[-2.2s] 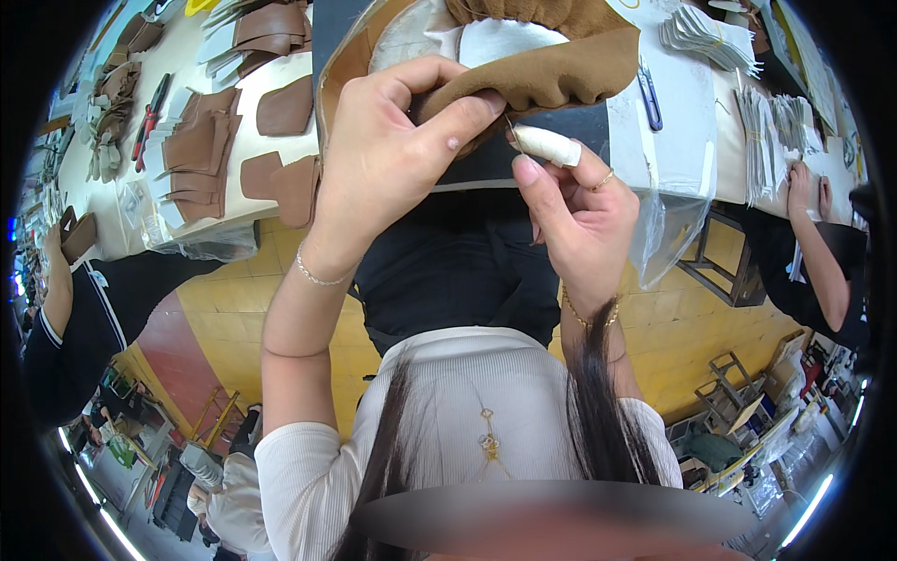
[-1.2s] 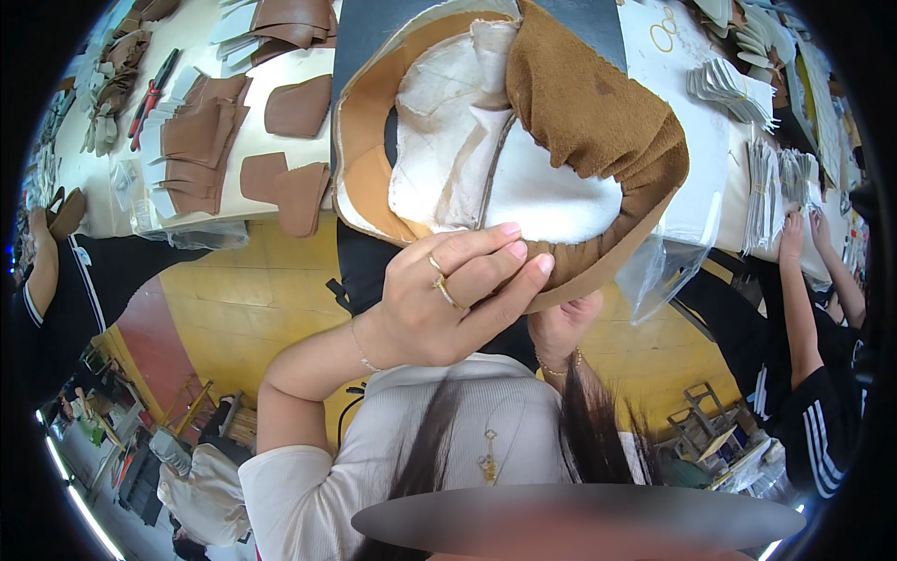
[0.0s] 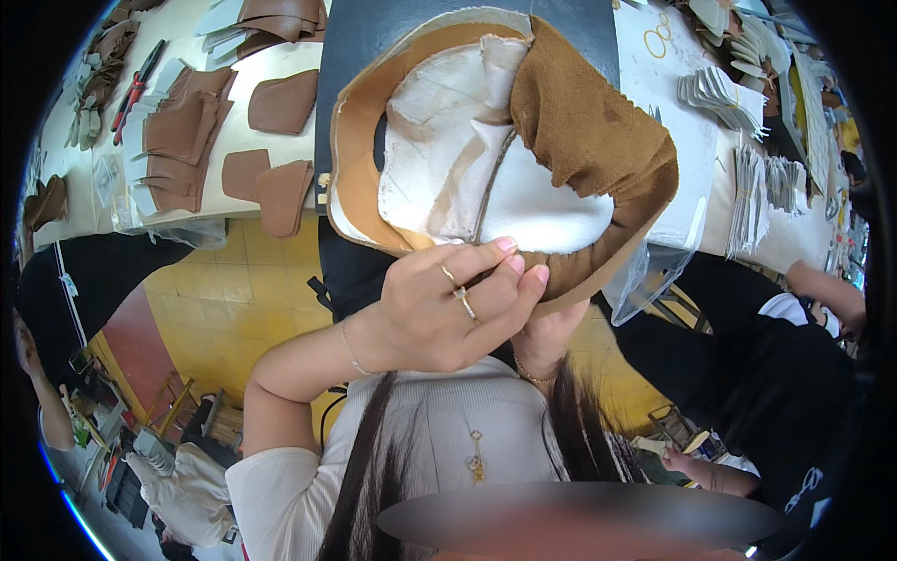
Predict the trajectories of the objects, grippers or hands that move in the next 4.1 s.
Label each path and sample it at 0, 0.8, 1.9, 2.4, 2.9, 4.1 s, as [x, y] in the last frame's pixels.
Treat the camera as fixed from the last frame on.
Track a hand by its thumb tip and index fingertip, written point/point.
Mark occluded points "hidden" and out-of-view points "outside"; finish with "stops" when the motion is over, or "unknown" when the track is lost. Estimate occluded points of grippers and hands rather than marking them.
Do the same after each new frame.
brown suede shoe upper with white lining: [502, 157] [502, 161] [528, 104] [500, 160] [504, 157] [505, 149]
left hand: [504, 281]/[536, 272] [500, 276]/[523, 255] [524, 200]/[537, 166] [492, 285]/[522, 271] [489, 290]/[520, 270] [470, 263]/[524, 244]
right hand: [525, 270]/[545, 231] [515, 280]/[507, 271] [535, 253]/[540, 210] [516, 284]/[510, 287] [508, 292]/[515, 265] [492, 262]/[488, 240]

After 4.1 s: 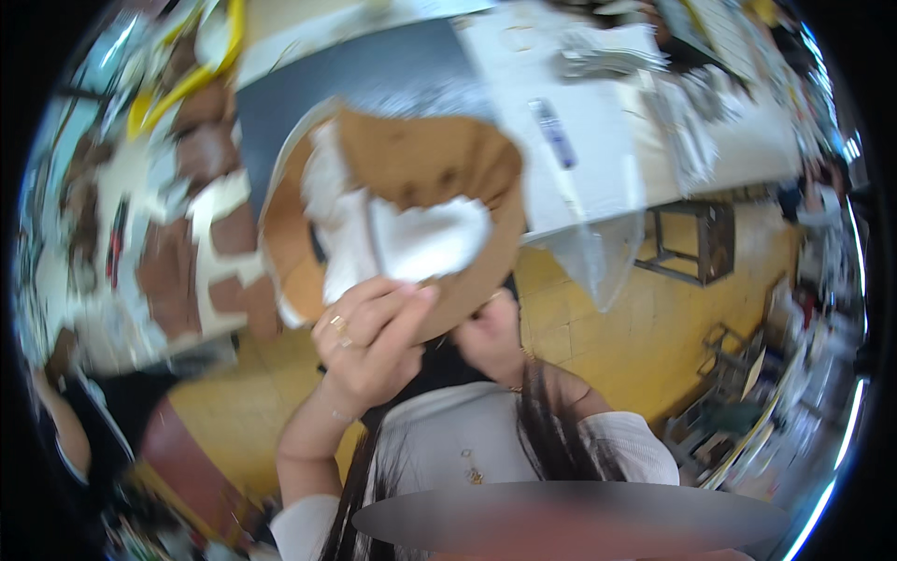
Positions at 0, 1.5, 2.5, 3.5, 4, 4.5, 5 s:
brown suede shoe upper with white lining: [390, 217] [397, 213] [358, 197] [395, 222] [391, 209] [399, 209] [399, 211]
left hand: [404, 316]/[428, 287] [446, 324]/[451, 309] [397, 288]/[400, 255] [446, 324]/[453, 307] [431, 307]/[444, 288] [427, 304]/[443, 280] [404, 297]/[427, 288]
right hand: [434, 306]/[423, 290] [462, 314]/[452, 306] [441, 280]/[439, 265] [463, 306]/[466, 294] [463, 304]/[457, 315] [519, 284]/[527, 263] [428, 279]/[442, 271]

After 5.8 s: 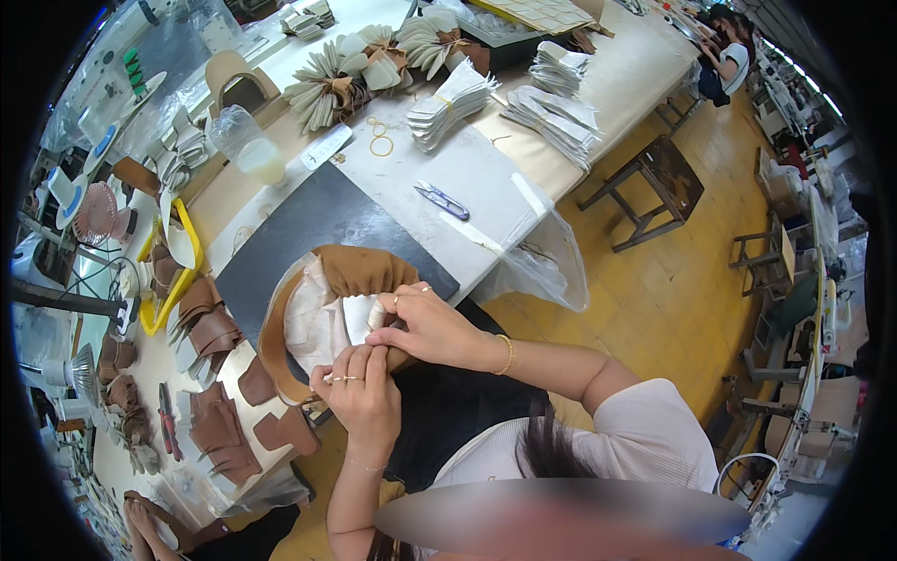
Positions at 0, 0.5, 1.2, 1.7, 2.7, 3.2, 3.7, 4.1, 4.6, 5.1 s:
brown suede shoe upper with white lining: [343, 316] [318, 309] [302, 306] [299, 312] [285, 328] [292, 365] [276, 366] [265, 370] [271, 365] [290, 383]
sewing needle: hidden hidden hidden hidden hidden [324, 408] [289, 396] [285, 388] [280, 375] [275, 360]
left hand: [379, 363]/[381, 345] [355, 350]/[360, 331] [347, 343]/[352, 317] [352, 345]/[356, 322] [313, 378]/[308, 364] [324, 413]/[292, 396] [313, 403]/[279, 389] [297, 389]/[272, 386] [306, 368]/[274, 368] [298, 374]/[273, 370]
right hand: [372, 335]/[386, 323] [338, 290]/[348, 288] [324, 276]/[332, 276] [325, 291]/[336, 288] [324, 307]/[332, 297] [341, 416]/[319, 401] [296, 403]/[306, 386] [283, 388]/[289, 377] [290, 372]/[288, 358] [280, 355]/[290, 336]

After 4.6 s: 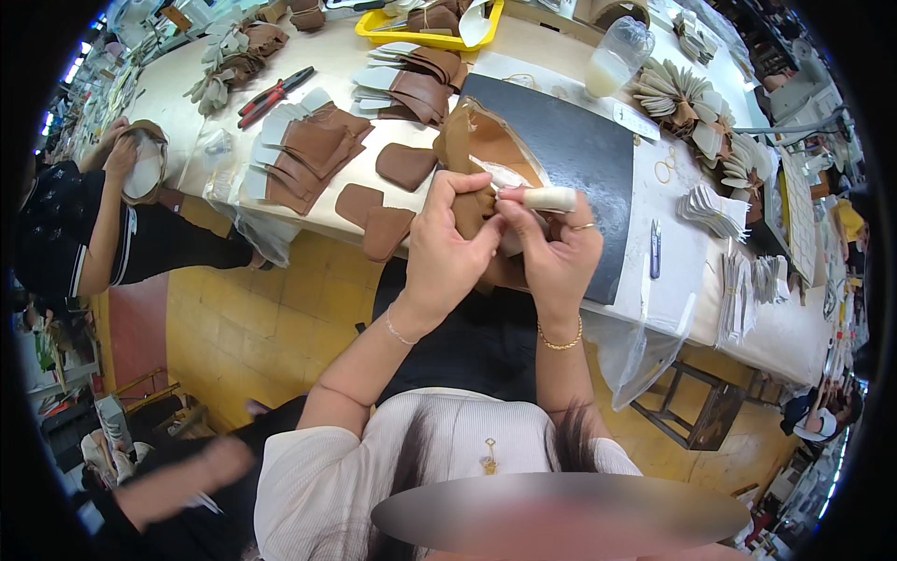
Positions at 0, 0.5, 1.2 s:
brown suede shoe upper with white lining: [491, 180] [500, 211] [497, 231]
sewing needle: [496, 196] [523, 186] [518, 197]
left hand: [503, 215]/[482, 182] [519, 216]/[502, 187] [501, 192]/[509, 177]
right hand: [504, 204]/[519, 197] [536, 191]/[556, 193] [534, 214]/[568, 212]

